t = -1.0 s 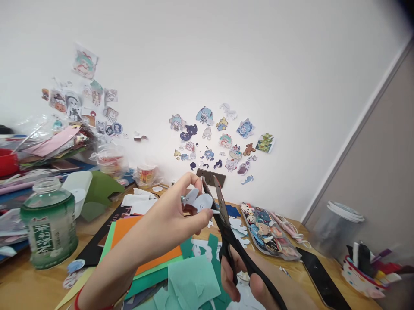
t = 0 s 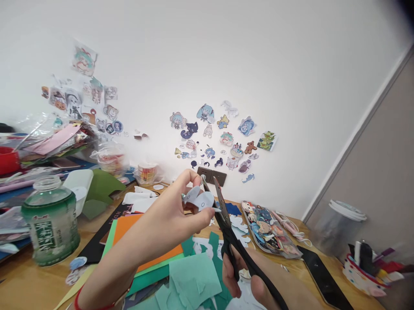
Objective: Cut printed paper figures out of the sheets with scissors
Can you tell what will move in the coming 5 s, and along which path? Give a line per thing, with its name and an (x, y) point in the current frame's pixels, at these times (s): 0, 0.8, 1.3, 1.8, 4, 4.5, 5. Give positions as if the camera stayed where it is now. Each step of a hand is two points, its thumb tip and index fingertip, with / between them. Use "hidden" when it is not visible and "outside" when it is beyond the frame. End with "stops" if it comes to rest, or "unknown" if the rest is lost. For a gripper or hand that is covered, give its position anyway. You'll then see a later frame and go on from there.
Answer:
black-handled scissors: (228, 233) (228, 237) (228, 236) (230, 238) (232, 241) stops
left hand: (209, 209)/(197, 193) (211, 212)/(197, 198) (208, 211)/(195, 199) (209, 208)/(196, 196) (214, 214)/(198, 198) (213, 213)/(194, 195) (216, 215)/(196, 198)
right hand: (255, 284)/(233, 285) (257, 289)/(235, 291) (258, 285)/(241, 288) (259, 294)/(241, 285) (263, 288)/(241, 291) unknown

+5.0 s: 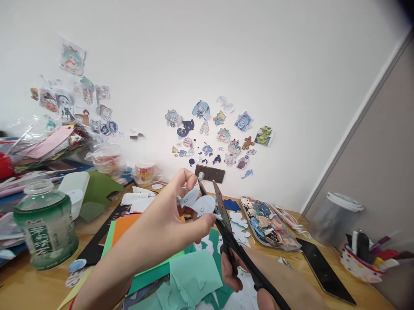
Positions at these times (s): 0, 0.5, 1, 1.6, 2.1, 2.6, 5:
black-handled scissors: (228, 239) (236, 216) (238, 214) (234, 218) (232, 220) (232, 222) (234, 229)
pale blue paper figure cutout: (200, 203) (212, 187) (215, 183) (210, 182) (210, 184) (211, 185) (214, 191)
left hand: (211, 213)/(191, 196) (205, 210)/(198, 199) (241, 198)/(228, 204) (223, 189)/(209, 208) (223, 192)/(210, 216) (220, 194)/(203, 218) (218, 202)/(193, 223)
right hand: (235, 299)/(236, 286) (233, 254)/(234, 249) (229, 246)/(235, 247) (225, 251)/(226, 247) (236, 279)/(224, 262) (232, 279)/(224, 263) (243, 297)/(221, 272)

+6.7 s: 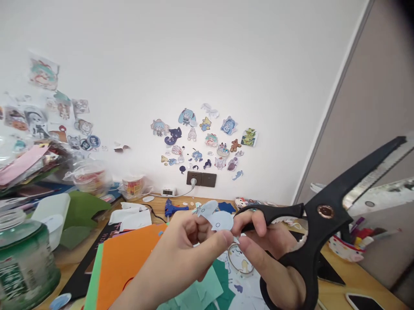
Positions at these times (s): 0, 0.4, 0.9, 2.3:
black-handled scissors: (322, 220) (323, 211) (331, 216) (328, 224)
pale blue paper figure cutout: (218, 218) (225, 222) (222, 213) (230, 220)
left hand: (228, 228)/(202, 254) (235, 233)/(212, 257) (234, 223)/(210, 249) (241, 232)/(216, 247)
right hand: (241, 234)/(256, 240) (248, 238)/(265, 239) (251, 235)/(269, 237) (248, 245)/(266, 242)

